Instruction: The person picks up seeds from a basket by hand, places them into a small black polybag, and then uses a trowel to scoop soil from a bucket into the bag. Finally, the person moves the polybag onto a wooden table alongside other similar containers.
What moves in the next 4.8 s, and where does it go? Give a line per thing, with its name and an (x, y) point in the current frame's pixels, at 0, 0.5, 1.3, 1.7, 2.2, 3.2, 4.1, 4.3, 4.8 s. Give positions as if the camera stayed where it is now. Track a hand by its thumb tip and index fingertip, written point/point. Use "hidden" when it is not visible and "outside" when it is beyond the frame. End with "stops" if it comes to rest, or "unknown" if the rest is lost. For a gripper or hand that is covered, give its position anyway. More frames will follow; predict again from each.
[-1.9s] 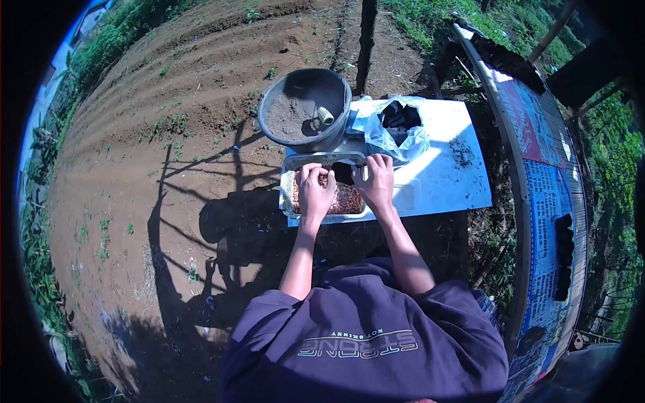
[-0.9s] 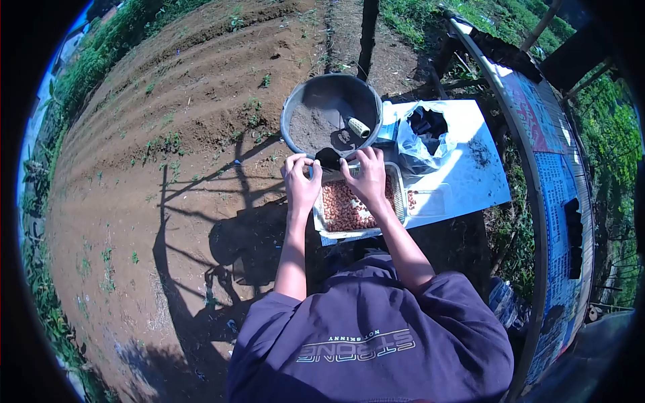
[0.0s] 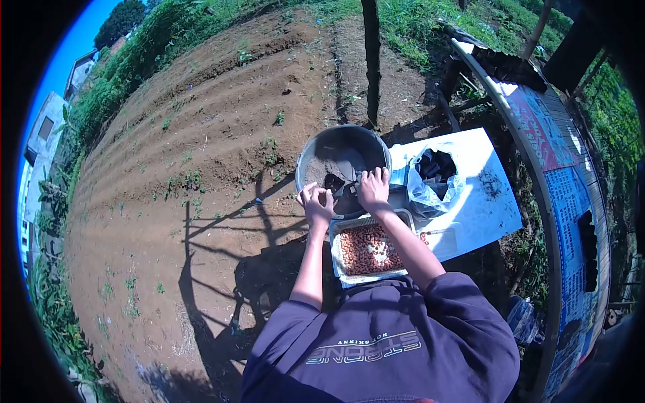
small black polybag: (333, 185) (323, 181) (316, 188) (322, 185) (322, 180) (325, 177) (334, 178) stops
metal trowel with a pale handle: (353, 189) (354, 184) (337, 193) (343, 189) (347, 174) (346, 193) (364, 176) (360, 176) (364, 163)
left hand: (328, 192)/(323, 193) (315, 187)/(310, 187) (309, 197)/(304, 199) (315, 194)/(309, 194) (315, 190)/(311, 191) (317, 185)/(313, 187) (328, 184)/(324, 185) stops
right hand: (363, 184)/(367, 175) (363, 189)/(367, 175) (349, 191)/(343, 184) (357, 186)/(354, 180) (362, 179)/(357, 174) (362, 192)/(357, 189) (372, 175)/(373, 175) (369, 179)/(367, 174) (381, 170)/(377, 160)

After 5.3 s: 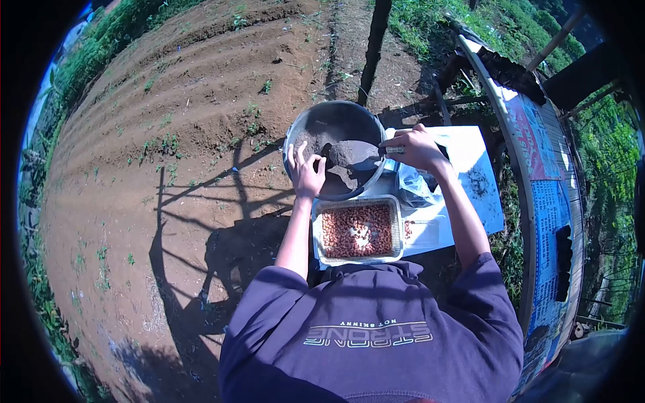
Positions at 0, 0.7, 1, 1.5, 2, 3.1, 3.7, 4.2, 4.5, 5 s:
metal trowel with a pale handle: (370, 153) (358, 154) (368, 145) (355, 160) (353, 153) (357, 155) (354, 151) (365, 161) (356, 167) (352, 160)
right hand: (389, 157)/(383, 148) (380, 154)/(370, 146) (386, 145)/(380, 138) (363, 160)/(364, 162) (364, 161)/(359, 151) (376, 157)/(369, 147) (375, 150)/(369, 143) (381, 156)/(379, 152) (365, 166)/(367, 166) (361, 168)/(360, 158)

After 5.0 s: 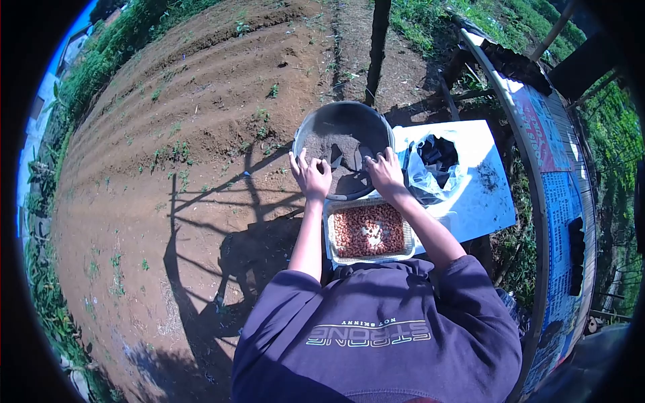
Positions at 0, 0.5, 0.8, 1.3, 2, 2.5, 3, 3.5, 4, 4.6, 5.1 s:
metal trowel with a pale handle: (361, 159) (368, 149) (367, 153) (362, 154) (368, 151) (373, 153) (369, 139) (367, 144) (368, 136) (367, 151) (366, 154)
right hand: (370, 167)/(368, 157) (384, 156)/(381, 145) (385, 158)/(379, 146) (379, 157)/(373, 146) (385, 154)/(380, 143) (377, 150)/(380, 150) (372, 144)/(375, 144) (372, 150)/(371, 141) (383, 145)/(382, 134) (384, 154)/(377, 141) (380, 155)/(375, 142)

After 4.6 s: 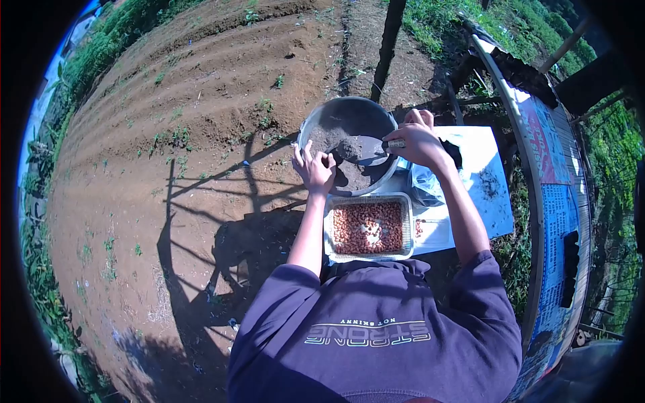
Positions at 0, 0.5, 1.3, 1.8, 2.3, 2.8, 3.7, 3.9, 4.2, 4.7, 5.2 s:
left hand: (331, 157)/(326, 159) (331, 157)/(326, 159) (328, 157)/(323, 161) (328, 156)/(322, 151) (331, 151)/(327, 148) (324, 148)/(321, 149) (328, 155)/(323, 156) (325, 154)/(320, 155) (324, 148)/(318, 150) (322, 157)/(315, 158) (326, 151)/(316, 148)
right hand: (391, 153)/(386, 140) (388, 154)/(383, 140) (383, 150)/(384, 143) (349, 150)/(359, 149) (346, 152)/(353, 150) (348, 153)/(352, 149) (345, 155)/(357, 149) (348, 158)/(356, 153) (346, 153)/(352, 149) (344, 154)/(350, 151) (365, 150)/(372, 132)

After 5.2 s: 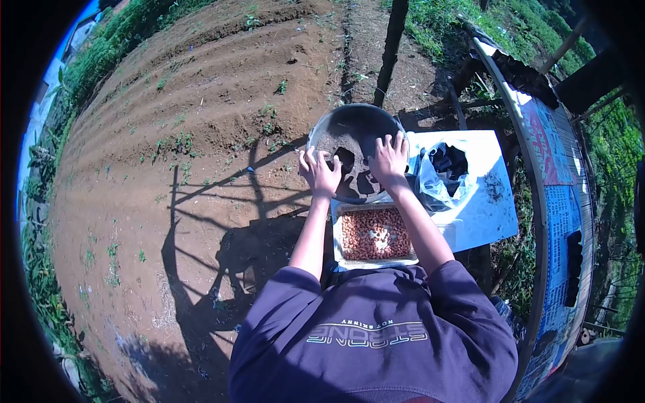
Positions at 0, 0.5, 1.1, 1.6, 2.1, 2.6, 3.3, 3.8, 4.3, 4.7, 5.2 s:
metal trowel with a pale handle: (381, 157) (382, 153) (373, 159) (374, 153) (384, 146) (383, 154) (381, 155) (395, 143) (374, 150) (373, 149) (382, 148)
right hand: (374, 157)/(381, 140) (393, 158)/(395, 156) (376, 162)/(381, 155) (382, 167)/(388, 156) (400, 156)/(401, 143) (399, 158)/(397, 145) (397, 154)/(393, 144) (406, 144)/(407, 138) (381, 155)/(380, 147) (380, 155)/(380, 146) (398, 154)/(396, 142)

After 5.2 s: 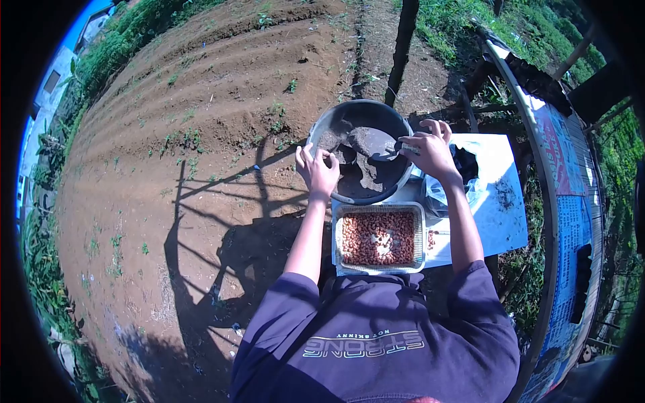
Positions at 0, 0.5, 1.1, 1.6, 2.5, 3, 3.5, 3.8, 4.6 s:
right hand: (403, 153)/(401, 140) (408, 159)/(405, 145) (401, 159)/(398, 145) (396, 154)/(396, 142) (388, 161)/(390, 153) (404, 164)/(402, 150) (403, 163)/(400, 148) (405, 163)/(403, 148) (398, 161)/(397, 150)

